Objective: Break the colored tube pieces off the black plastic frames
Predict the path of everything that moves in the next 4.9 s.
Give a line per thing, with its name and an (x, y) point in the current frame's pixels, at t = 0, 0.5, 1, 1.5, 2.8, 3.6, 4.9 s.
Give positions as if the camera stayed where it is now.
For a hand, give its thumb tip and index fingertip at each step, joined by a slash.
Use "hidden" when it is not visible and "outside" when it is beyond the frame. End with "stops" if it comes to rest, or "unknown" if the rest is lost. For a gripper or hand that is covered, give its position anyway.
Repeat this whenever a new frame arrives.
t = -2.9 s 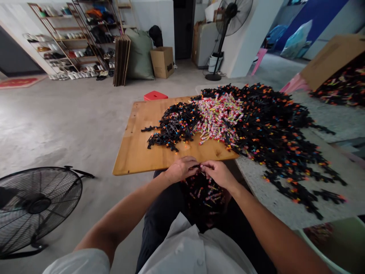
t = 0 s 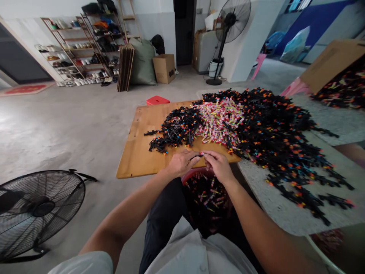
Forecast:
left hand: (199, 159)/(201, 156) (199, 162)/(200, 156) (200, 164)/(200, 159) (174, 146)/(175, 141) (196, 154)/(196, 151) (197, 156)/(196, 155) (190, 141)/(189, 139)
right hand: (204, 154)/(200, 154) (206, 157)/(203, 157) (204, 160)/(202, 165) (214, 191)/(213, 193) unknown

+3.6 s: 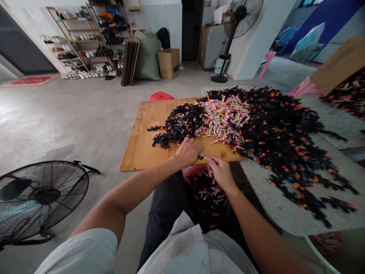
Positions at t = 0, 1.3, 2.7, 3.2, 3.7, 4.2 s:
black plastic frame: hidden hidden (202, 152) (201, 156) (200, 158) (202, 167)
pink and white tube piece: hidden hidden (212, 151) (212, 156) (212, 158) (212, 169)
left hand: (201, 153)/(199, 152) (193, 138)/(193, 136) (207, 155)/(208, 149) (208, 161)/(211, 154) (209, 162)/(210, 157) (208, 171)/(211, 167)
right hand: (206, 158)/(204, 163) (212, 142)/(211, 142) (214, 152)/(211, 150) (215, 158)/(209, 156) (214, 161)/(209, 158) (215, 167)/(209, 166)

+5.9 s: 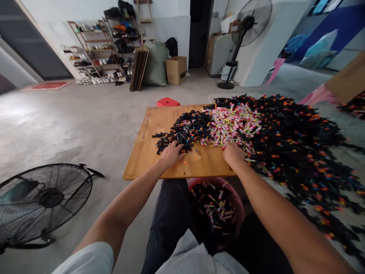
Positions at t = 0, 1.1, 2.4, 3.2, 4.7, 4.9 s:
black plastic frame: hidden (196, 158) (207, 170) hidden hidden hidden
pink and white tube piece: hidden (216, 163) (221, 171) (222, 197) hidden hidden
left hand: (183, 154)/(183, 146) (195, 158)/(195, 156) (214, 175)/(209, 163) (200, 161)/(200, 157) (208, 149)/(205, 149) (209, 150)/(205, 150)

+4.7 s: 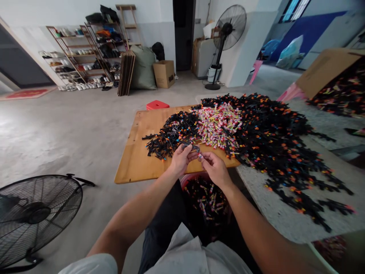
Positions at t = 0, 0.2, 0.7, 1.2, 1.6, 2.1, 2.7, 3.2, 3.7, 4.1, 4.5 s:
pink and white tube piece: (201, 156) (201, 157) (203, 158) (204, 158) (210, 175) hidden hidden hidden hidden hidden hidden
black plastic frame: hidden hidden hidden hidden hidden hidden (184, 148) (194, 150) (198, 158) (202, 164) hidden
pink and white tube piece: hidden hidden hidden hidden hidden hidden (201, 151) (203, 153) (210, 159) (211, 161) hidden
left hand: (193, 145)/(191, 146) (194, 146)/(191, 146) (196, 148)/(192, 150) (195, 151)/(192, 152) (198, 184)/(192, 193) (181, 147)/(177, 147) (188, 151)/(184, 149) (197, 153)/(195, 152) (204, 162)/(206, 162) (209, 169)/(206, 169) (187, 159)/(190, 158)
right hand: (200, 158)/(199, 156) (201, 158)/(199, 158) (204, 158)/(201, 158) (205, 159)/(201, 155) (209, 174)/(207, 175) (209, 157)/(207, 159) (199, 150)/(198, 149) (202, 154)/(201, 154) (207, 159)/(205, 159) (207, 162)/(206, 163) (211, 192)/(210, 194)

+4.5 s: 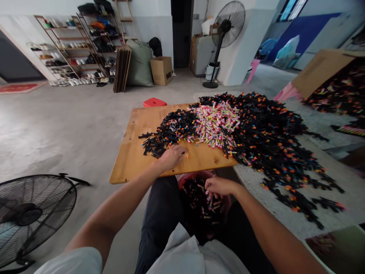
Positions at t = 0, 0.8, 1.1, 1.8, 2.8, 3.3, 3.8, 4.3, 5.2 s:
black plastic frame: hidden (177, 148) (179, 146) (196, 156) hidden hidden hidden hidden hidden
pink and white tube piece: hidden hidden (212, 148) (204, 153) (207, 182) hidden hidden hidden hidden
black plastic frame: hidden hidden hidden hidden hidden (162, 153) (164, 150) (176, 146) (185, 151)
pink and white tube piece: hidden hidden hidden hidden (190, 151) (190, 151) (191, 151) (188, 157) (197, 160)
left hand: (184, 159)/(188, 157) (183, 144)/(181, 147) (185, 151)/(187, 147) (199, 161)/(198, 156) (194, 168)/(196, 164) (160, 159)/(167, 156) (162, 154)/(167, 152) (172, 140)/(173, 140) (180, 144)/(180, 146)
right hand: (208, 192)/(207, 194) (210, 146)/(214, 142) (206, 151)/(208, 152) (205, 153)/(204, 153) (205, 183)/(203, 183) (201, 167)/(198, 169) (192, 152)/(192, 153) (188, 159)/(186, 158) (198, 163)/(193, 158)

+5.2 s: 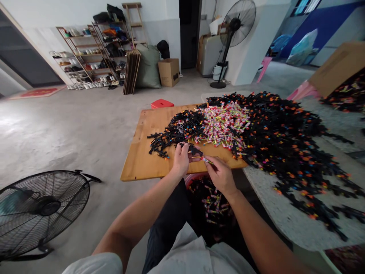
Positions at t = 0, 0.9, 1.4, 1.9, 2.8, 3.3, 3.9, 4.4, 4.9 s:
black plastic frame: hidden hidden hidden hidden (177, 151) (188, 152) (189, 153) stops
pink and white tube piece: hidden hidden hidden hidden (202, 153) (198, 161) (200, 161) (198, 161) (203, 161)
left hand: (189, 143)/(188, 146) (189, 146)/(187, 146) (190, 150)/(190, 153) (161, 158)/(168, 156) (174, 145)/(175, 146) (185, 145)/(184, 146) (188, 146)/(186, 147) (189, 145)/(187, 147) (200, 160)/(201, 152)
right hand: (206, 163)/(202, 158) (205, 164)/(200, 160) (206, 168)/(201, 163) (221, 198)/(218, 199) (201, 150)/(202, 151) (198, 161)/(198, 161) (201, 162)/(200, 161) (198, 162)/(198, 164) (204, 164)/(200, 160)

